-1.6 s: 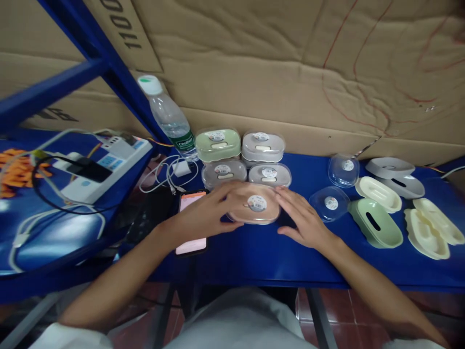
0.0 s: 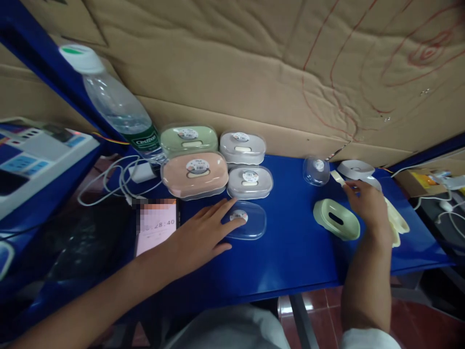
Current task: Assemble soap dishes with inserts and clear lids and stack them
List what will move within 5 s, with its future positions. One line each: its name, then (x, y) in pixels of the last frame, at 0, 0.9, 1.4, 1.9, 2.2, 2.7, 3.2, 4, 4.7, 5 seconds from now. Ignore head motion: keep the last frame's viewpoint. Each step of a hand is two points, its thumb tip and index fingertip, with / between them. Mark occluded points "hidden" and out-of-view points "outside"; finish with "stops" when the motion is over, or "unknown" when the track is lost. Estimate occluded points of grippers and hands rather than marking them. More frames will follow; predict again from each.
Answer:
clear lid with sticker: (245, 220) (247, 213) (248, 217) (248, 220) (250, 222) (254, 221) (242, 215) (234, 216) (269, 210) (269, 210)
cream soap dish base: (341, 180) (249, 218) (249, 220) (248, 222) (251, 223) (254, 222) (243, 217) (237, 220) (240, 233) (244, 228)
green slotted insert: (336, 219) (336, 219) (336, 219) (336, 219) (336, 219) (336, 219) (336, 219) (336, 219) (331, 217) (310, 248)
left hand: (224, 239)/(244, 222) (234, 230)/(242, 222) (233, 232)/(247, 217) (174, 161)/(158, 140) (179, 158)/(163, 142) (173, 154)/(160, 135) (221, 254)/(236, 231) (221, 235)/(241, 218) (215, 252)/(226, 245) (224, 246)/(228, 239)
right hand: (343, 185)/(343, 185) (281, 212)/(274, 188) (267, 225)/(261, 199) (269, 221)/(263, 196) (268, 228)/(263, 197) (270, 227)/(265, 202) (254, 231)/(260, 207) (260, 232)/(253, 209) (319, 225)/(321, 207) (309, 269)/(307, 254)

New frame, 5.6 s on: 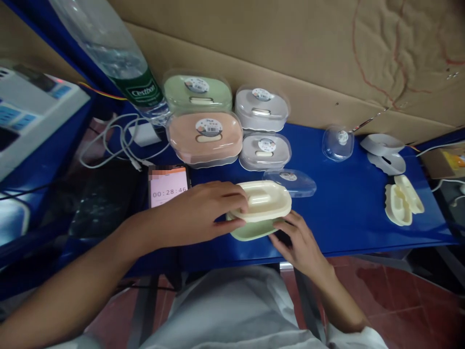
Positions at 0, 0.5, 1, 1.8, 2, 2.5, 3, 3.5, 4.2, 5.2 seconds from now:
clear lid with sticker: (291, 182) (291, 182) (291, 182) (305, 163) (306, 170) (255, 191) (251, 192) (268, 183) (270, 141) (270, 141)
cream soap dish base: (262, 201) (251, 191) (260, 198) (254, 196) (253, 192) (256, 197) (254, 199) (269, 192) (269, 149) (269, 149)
green slotted insert: (256, 227) (303, 208) (261, 194) (254, 195) (254, 192) (255, 195) (254, 195) (269, 187) (269, 146) (269, 146)
clear lid with sticker: (338, 142) (338, 142) (338, 142) (338, 142) (338, 142) (338, 142) (338, 142) (338, 142) (338, 142) (331, 154)
left hand: (243, 218)/(245, 215) (230, 206)/(233, 206) (230, 208)/(250, 196) (231, 211)/(240, 198) (233, 210)/(244, 185) (237, 213)/(257, 172) (235, 215)/(256, 175) (248, 209)/(265, 164) (210, 155)/(218, 137) (232, 186)/(244, 189)
right hand: (273, 234)/(268, 224) (311, 234)/(308, 222) (274, 221)/(266, 210) (303, 183)/(308, 152) (306, 183)/(312, 158) (269, 215)/(264, 185) (262, 219)/(255, 184) (279, 208)/(279, 179) (289, 172)/(312, 125) (318, 169)/(333, 142)

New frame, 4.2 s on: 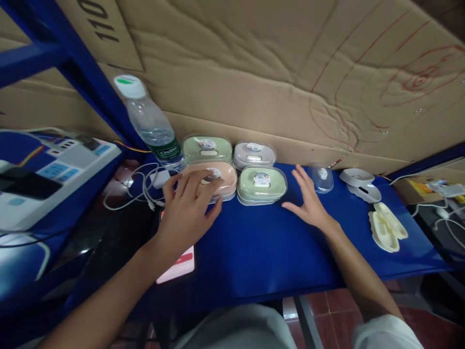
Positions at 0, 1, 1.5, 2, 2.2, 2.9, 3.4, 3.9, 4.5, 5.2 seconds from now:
clear lid with sticker: (320, 177) (315, 187) (299, 202) stops
cream soap dish base: (383, 232) (383, 232) (383, 232) (347, 238) (296, 239) (250, 250) (251, 242) (248, 241) (249, 244) (250, 249)
cream soap dish base: (392, 220) (392, 220) (392, 220) (392, 220) (392, 220) (392, 220) (392, 220) (350, 212) (361, 217) (361, 217)
gray slotted insert: (364, 192) (364, 192) (364, 192) (364, 192) (364, 192) (364, 192) (357, 189) (323, 196) (319, 209) (251, 251)
gray slotted insert: (357, 176) (357, 176) (357, 176) (357, 176) (357, 176) (357, 176) (357, 176) (343, 184) (332, 191) (332, 191)
left hand: (216, 197)/(223, 184) (234, 222)/(244, 224) (222, 260)/(229, 252) (256, 328)/(261, 310) (253, 303)/(264, 281) (239, 281)/(246, 273) (238, 272)/(243, 264) (238, 272)/(244, 263) (239, 272)/(244, 267) (238, 279)/(243, 266)
right hand: (281, 206)/(293, 171) (307, 200)/(316, 177) (347, 214)/(360, 194) (339, 268)/(344, 260) (304, 280)/(303, 275) (351, 208)/(359, 197) (354, 194)/(361, 183) (349, 192)/(351, 183) (327, 229)/(323, 216) (276, 275)/(259, 269)

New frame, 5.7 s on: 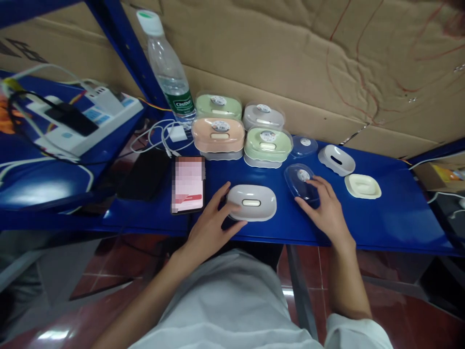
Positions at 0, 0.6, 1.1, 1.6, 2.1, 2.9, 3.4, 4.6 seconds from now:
clear lid with sticker: (302, 181) (252, 204) (253, 209) (257, 116) (229, 90) stops
cream soap dish base: (251, 203) (252, 206) (253, 209) (258, 124) (231, 98) stops
gray slotted insert: (251, 203) (251, 205) (253, 206) (258, 121) (230, 95) stops
gray slotted insert: (336, 160) (336, 160) (336, 160) (336, 160) (336, 160) (336, 160) (336, 160) (259, 198)
left hand: (241, 219)/(241, 208) (243, 221)/(240, 190) (243, 222)/(242, 193) (240, 218)/(244, 196) (239, 218)/(244, 209) (239, 218)/(244, 209) (239, 218)/(244, 209) (255, 216)/(263, 206)
right hand: (295, 200)/(302, 183) (259, 223)/(252, 200) (257, 227)/(252, 203) (261, 145)/(260, 109) (233, 110)/(229, 80) (234, 113)/(235, 76) (283, 103)/(283, 81) (343, 200)/(342, 187)

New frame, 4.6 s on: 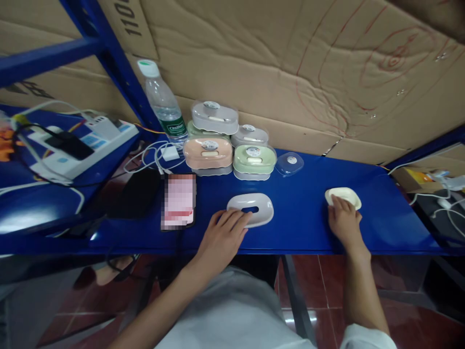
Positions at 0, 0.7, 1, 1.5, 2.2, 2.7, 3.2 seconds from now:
clear lid with sticker: (290, 163) (290, 163) (290, 163) (288, 188) (251, 222) (284, 211) (277, 124)
cream soap dish base: (343, 199) (263, 201) (256, 206) (246, 214) (248, 229) (282, 218) (275, 129)
gray slotted insert: (251, 209) (263, 197) (256, 206) (248, 214) (252, 223) (286, 212) (278, 127)
left hand: (245, 226)/(253, 216) (257, 217)/(263, 208) (250, 222)/(254, 218) (241, 232)/(240, 220) (247, 241)/(243, 206) (246, 237)/(250, 221) (245, 237)/(249, 224)
right hand: (330, 205)/(329, 193) (286, 210)/(289, 189) (293, 186)/(289, 167) (287, 202)/(291, 180) (255, 242)/(254, 215) (288, 228)/(296, 204) (275, 136)/(286, 117)

